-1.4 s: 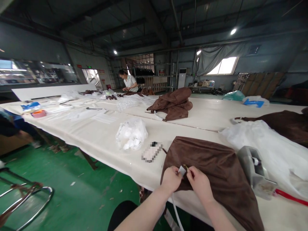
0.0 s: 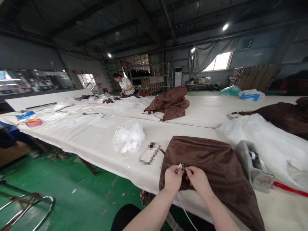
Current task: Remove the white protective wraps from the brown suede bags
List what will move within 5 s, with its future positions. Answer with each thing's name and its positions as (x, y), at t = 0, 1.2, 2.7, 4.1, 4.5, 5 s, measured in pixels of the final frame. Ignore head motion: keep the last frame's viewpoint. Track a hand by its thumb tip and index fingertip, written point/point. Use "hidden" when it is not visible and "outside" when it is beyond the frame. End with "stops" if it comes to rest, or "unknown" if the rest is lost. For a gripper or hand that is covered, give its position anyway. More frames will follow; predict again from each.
brown suede bag: (207, 171) (207, 171) (204, 171) (199, 166) (199, 167) (201, 168)
long white wrap strip: (179, 196) (176, 195) (175, 197) (173, 187) (172, 190) (175, 196)
right hand: (187, 169)/(185, 174) (182, 167)/(181, 171) (181, 165)/(182, 172) (268, 171)/(264, 173) (272, 173)/(266, 174) (271, 185)/(273, 191)

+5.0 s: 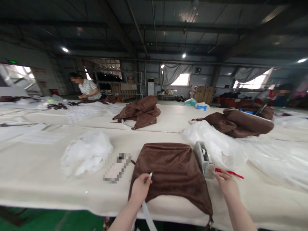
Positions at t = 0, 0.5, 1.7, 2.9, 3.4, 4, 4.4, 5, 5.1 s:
long white wrap strip: (146, 210) (146, 218) (146, 214) (146, 223) (144, 225) (138, 225) (142, 222) (151, 205) (152, 203)
left hand: (148, 178)/(151, 179) (148, 182)/(148, 175) (149, 181)/(153, 180) (146, 185)/(152, 178) (147, 185)/(151, 184) (143, 178)/(144, 171) (157, 173)/(159, 172) (179, 174)/(178, 172) (179, 175)/(178, 173)
right hand: (214, 172)/(216, 177) (173, 174)/(174, 176) (151, 180)/(152, 184) (151, 175)/(152, 183) (150, 174)/(152, 185) (172, 178)/(174, 185) (182, 178)/(184, 184) (183, 179)/(183, 184) (182, 180)/(182, 183)

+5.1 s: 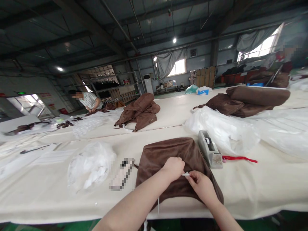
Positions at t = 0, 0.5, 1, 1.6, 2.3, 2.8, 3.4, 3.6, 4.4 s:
long white wrap strip: (158, 205) hidden hidden (144, 214) (146, 223) (145, 228) (146, 227) (146, 228) (144, 224)
left hand: (184, 171)/(182, 169) (183, 171)/(182, 169) (183, 171)/(182, 169) (157, 162)/(157, 165) (154, 165)/(155, 167) (154, 165)/(155, 167) (154, 165)/(154, 167) (154, 165)/(155, 168) (152, 166)/(152, 169)
right hand: (188, 176)/(188, 179) (189, 174)/(188, 177) (189, 172)/(191, 177) (185, 177)/(184, 174) (181, 174)/(180, 176) (190, 170)/(191, 173) (181, 173)/(179, 176) (182, 173)/(180, 176) unknown

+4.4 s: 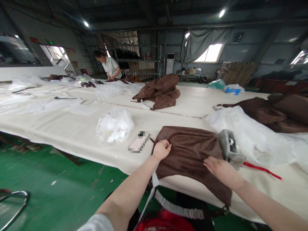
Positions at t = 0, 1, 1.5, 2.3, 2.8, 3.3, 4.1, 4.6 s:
brown suede bag: (189, 153) (187, 144) (185, 146) (180, 151) (181, 152) (182, 154) (185, 158) (185, 158)
long white wrap strip: (154, 185) (158, 151) hidden hidden hidden hidden (156, 196) (166, 180)
left hand: (168, 144)/(167, 147) (150, 144)/(150, 146) (150, 146)/(150, 147) (141, 155)/(141, 147) (136, 156)/(133, 154) (145, 147)/(147, 143) (172, 173)/(173, 165) (166, 183)/(160, 184)

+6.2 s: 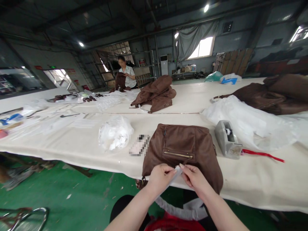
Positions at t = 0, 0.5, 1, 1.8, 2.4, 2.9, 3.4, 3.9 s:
long white wrap strip: (173, 178) (178, 165) (184, 161) (178, 176) (168, 197) (173, 185) (185, 161) (185, 161)
left hand: (175, 172)/(176, 177) (180, 161)/(181, 164) (186, 157)/(186, 161) (186, 159)/(187, 162) (185, 163)/(186, 159) (184, 162)/(187, 166) (183, 162)/(185, 168) (183, 161)/(184, 168)
right hand: (182, 164)/(184, 175) (188, 160)/(185, 155) (195, 163)/(191, 160) (189, 159)/(189, 165) (187, 157)/(188, 163) (188, 159)/(187, 164) (236, 141)/(234, 142) (240, 148)/(238, 153)

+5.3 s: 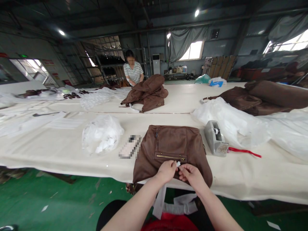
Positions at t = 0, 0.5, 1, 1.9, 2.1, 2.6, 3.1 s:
long white wrap strip: (160, 198) (173, 169) (174, 164) (154, 181) (155, 181) (170, 193) (161, 182)
left hand: (176, 161)/(177, 170) (177, 162)/(176, 170) (176, 160)/(176, 170) (176, 175)/(179, 166) (177, 168)/(178, 172) (176, 169)/(178, 178) (136, 150)/(139, 154)
right hand: (179, 167)/(180, 170) (177, 166)/(177, 169) (176, 163)/(179, 169) (180, 165)/(182, 175) (181, 167)/(182, 175) (184, 165)/(188, 176) (192, 154)/(194, 154)

